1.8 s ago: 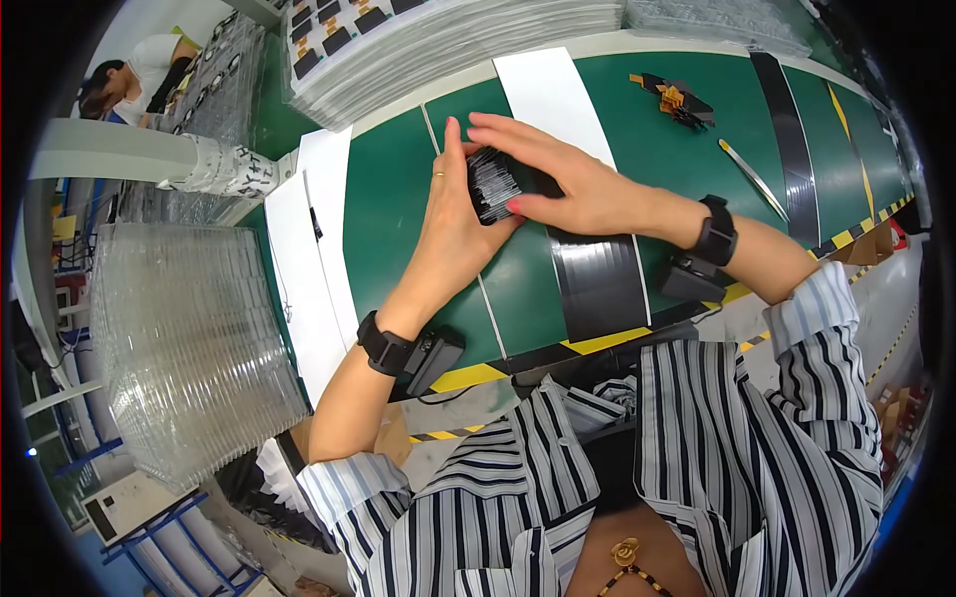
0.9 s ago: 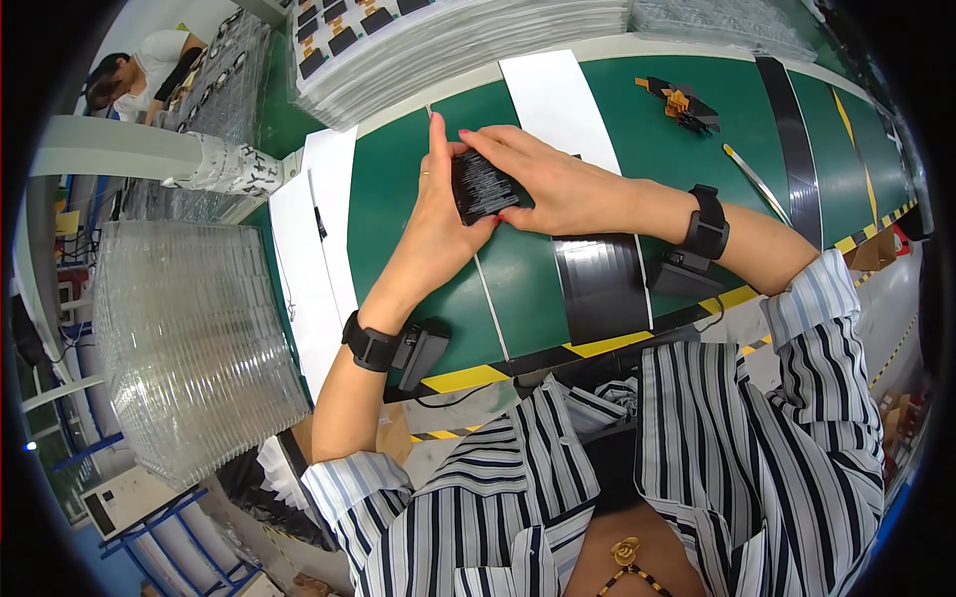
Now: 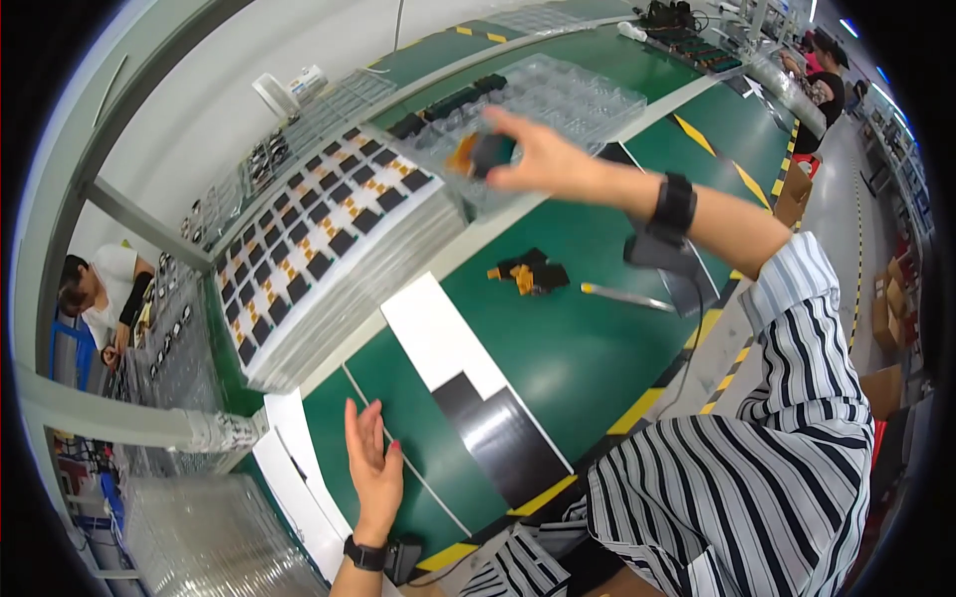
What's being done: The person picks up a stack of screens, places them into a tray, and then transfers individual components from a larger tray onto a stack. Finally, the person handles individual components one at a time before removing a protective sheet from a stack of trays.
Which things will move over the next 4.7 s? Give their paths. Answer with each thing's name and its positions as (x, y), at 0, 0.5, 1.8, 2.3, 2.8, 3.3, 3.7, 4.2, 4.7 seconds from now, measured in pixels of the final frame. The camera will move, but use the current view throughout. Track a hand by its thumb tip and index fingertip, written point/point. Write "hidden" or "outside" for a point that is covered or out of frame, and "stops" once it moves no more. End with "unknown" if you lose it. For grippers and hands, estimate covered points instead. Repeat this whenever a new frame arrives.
thick stack of black screens: (485, 154) (506, 55) (502, 74) (504, 76) (516, 70) stops
left hand: (397, 449)/(349, 399) (410, 464)/(389, 432) (407, 472)/(396, 439) (407, 473)/(397, 437) (408, 468)/(398, 433) (408, 465)/(399, 432) (415, 461)/(405, 428) (422, 432)/(419, 400) (532, 299)/(538, 255)
right hand: (493, 179)/(486, 106) (506, 67)/(527, 42) (505, 66)/(506, 64) (502, 67)/(496, 69) (514, 57)/(509, 54) (525, 53)/(522, 47) (532, 33)/(531, 26) (578, 304)/(569, 281) (556, 284)/(544, 260)

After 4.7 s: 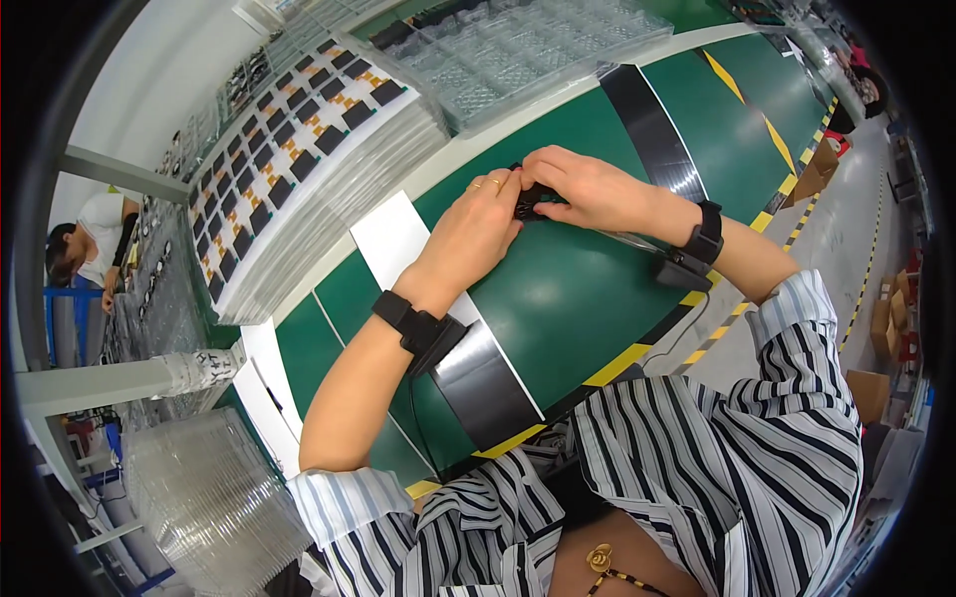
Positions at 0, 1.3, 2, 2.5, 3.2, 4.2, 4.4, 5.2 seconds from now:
small pile of black screens with orange cables: (532, 199) (498, 206) (514, 219) (518, 208) (500, 199) (491, 200) (494, 199) (508, 193)
thin bunch of black screens with orange cables: hidden hidden hidden hidden hidden (505, 206) (512, 207) outside
left hand: (516, 226)/(526, 177) (492, 226)/(489, 192) (503, 233)/(501, 208) (516, 222)/(497, 152) (516, 211)/(484, 135) (498, 215)/(497, 154) (503, 220)/(501, 157) (506, 210)/(503, 158)
right hand: (544, 212)/(532, 184) (514, 189)/(504, 166) (500, 180)/(495, 165) (523, 196)/(510, 192) (512, 196)/(495, 173) (519, 217)/(511, 193) (527, 216)/(518, 194) outside

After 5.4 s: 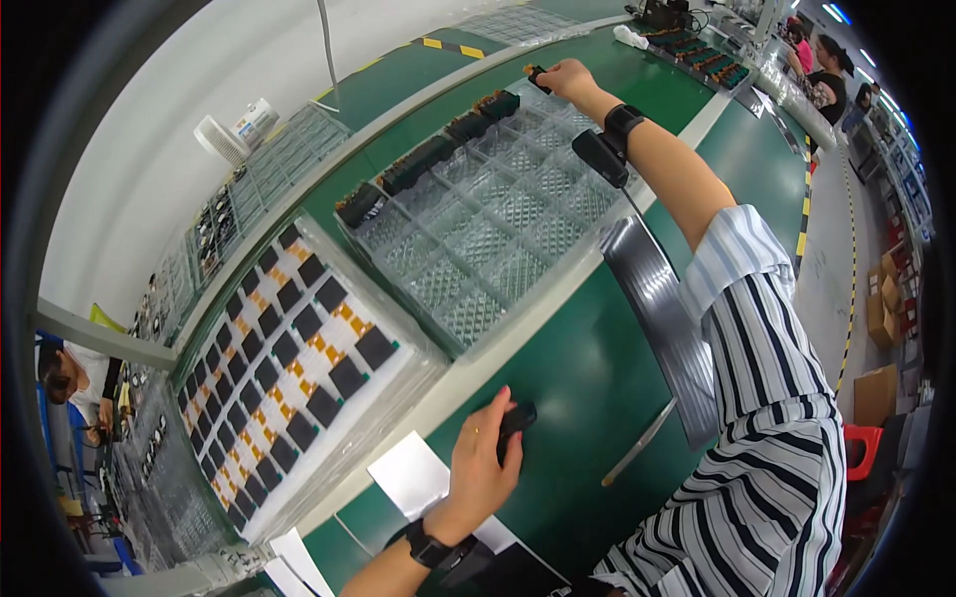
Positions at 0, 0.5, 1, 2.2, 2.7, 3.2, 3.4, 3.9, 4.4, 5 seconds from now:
small pile of black screens with orange cables: (515, 421) (520, 424) hidden (529, 425) (528, 423) (542, 445) (524, 439) stops
thin bunch of black screens with orange cables: (539, 78) (523, 69) (473, 97) (438, 126) (422, 115) (486, 137) (528, 118) (496, 104) (486, 115) (437, 117)
right hand: (534, 79)/(546, 83) (514, 75)/(527, 78) (474, 104)/(488, 102) (439, 131)/(456, 121) (425, 121)/(439, 112) (489, 136)/(490, 129) (531, 120)/(530, 116) (497, 104)/(499, 103) (488, 111)/(500, 119) (435, 118)/(456, 124)

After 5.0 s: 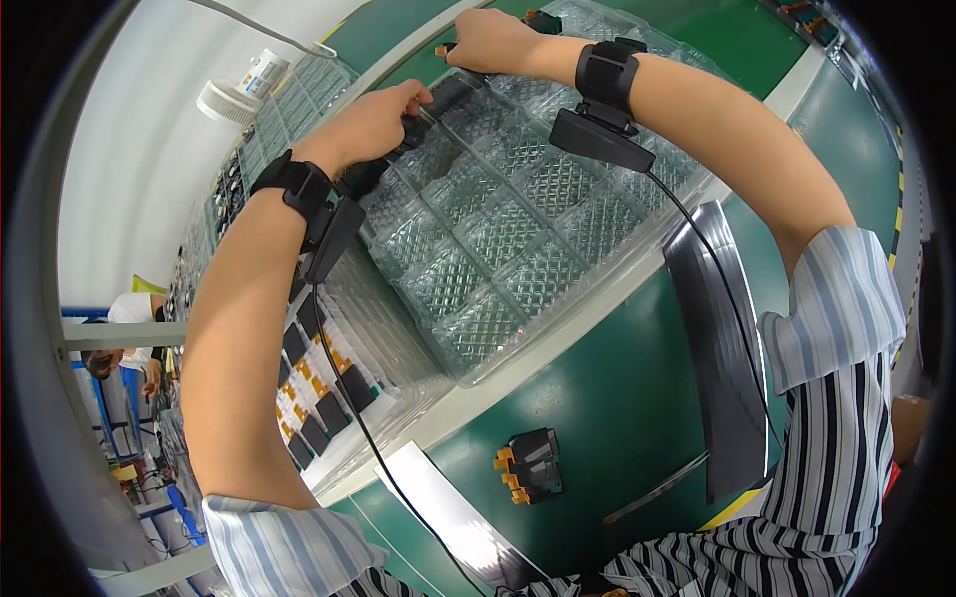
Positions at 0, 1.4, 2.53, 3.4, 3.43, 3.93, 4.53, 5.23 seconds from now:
thin bunch of black screens with orange cables: (448, 52) (444, 72) (446, 67) (470, 62) (472, 66) (474, 67) (467, 57) (456, 32)
left hand: (384, 122)/(425, 101) (407, 105)/(444, 68) (407, 99)/(435, 54) (418, 108)/(464, 63) (418, 109)/(465, 65) (424, 108)/(459, 63) (422, 116)/(457, 73) (440, 86)/(470, 68)
right hand: (445, 53)/(475, 59) (440, 65)/(461, 64) (454, 56)/(478, 54) (471, 50)/(491, 55) (468, 52)/(489, 56) (466, 61)/(490, 66) (472, 32)/(486, 37) (475, 14)/(481, 26)

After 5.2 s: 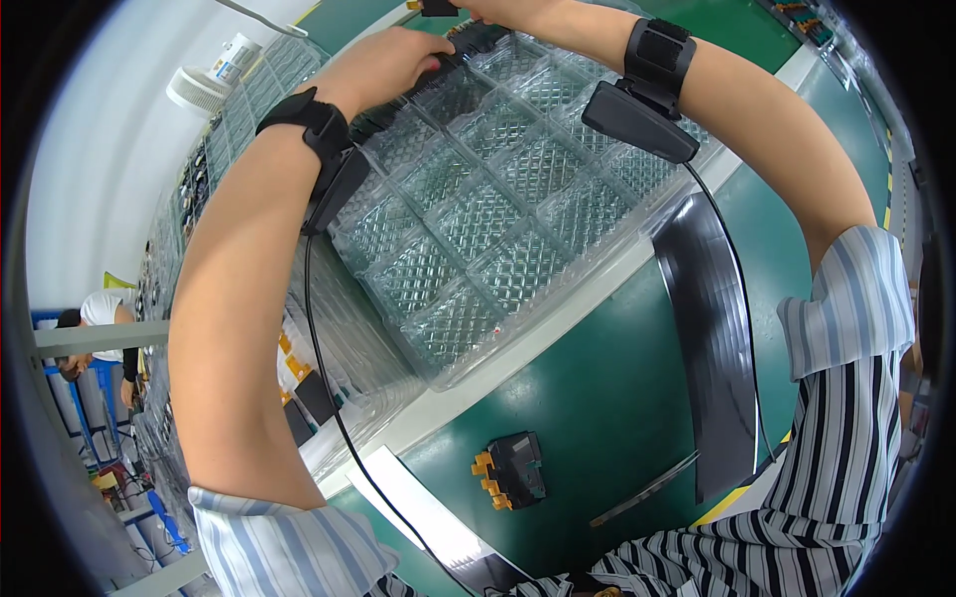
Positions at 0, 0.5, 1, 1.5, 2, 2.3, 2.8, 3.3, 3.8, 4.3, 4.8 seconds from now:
thin bunch of black screens with orange cables: (435, 6) (442, 8) (443, 9) (440, 8) (426, 26) (385, 76) (384, 82) (408, 77) (394, 84) (389, 93) hidden
left hand: (414, 64)/(447, 45) (450, 50)/(462, 44) (434, 49)/(452, 41) (393, 75)/(442, 41) (339, 96)/(392, 67) (329, 119)/(374, 90) (336, 111)/(372, 71) (350, 110)/(399, 67) (343, 111)/(369, 103) (351, 115)/(372, 108) unknown
right hand: outside/(463, 0) outside outside outside (451, 13)/(473, 24) (400, 58)/(409, 55) (390, 77)/(414, 72) (389, 62)/(415, 56) (385, 76)/(400, 69) (377, 75)/(401, 72) (405, 293)/(413, 267)

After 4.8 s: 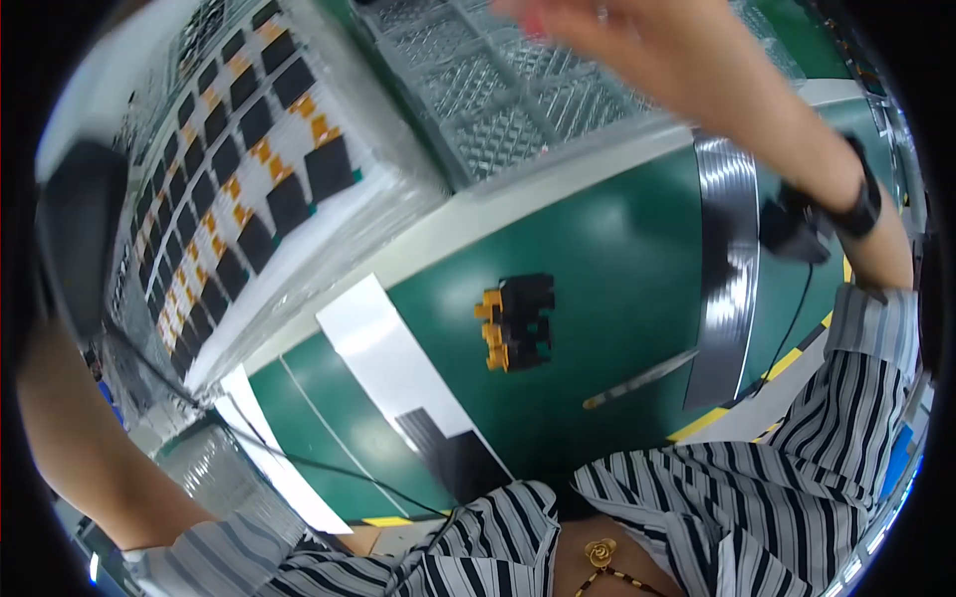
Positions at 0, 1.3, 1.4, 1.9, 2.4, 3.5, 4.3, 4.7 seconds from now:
small pile of black screens with orange cables: (517, 321) (519, 269) (514, 270) (517, 277) outside outside outside outside
right hand: (590, 29)/(575, 30) (558, 290)/(538, 245) (555, 290)/(535, 244) (550, 291)/(526, 255) (717, 5)/outside outside outside outside

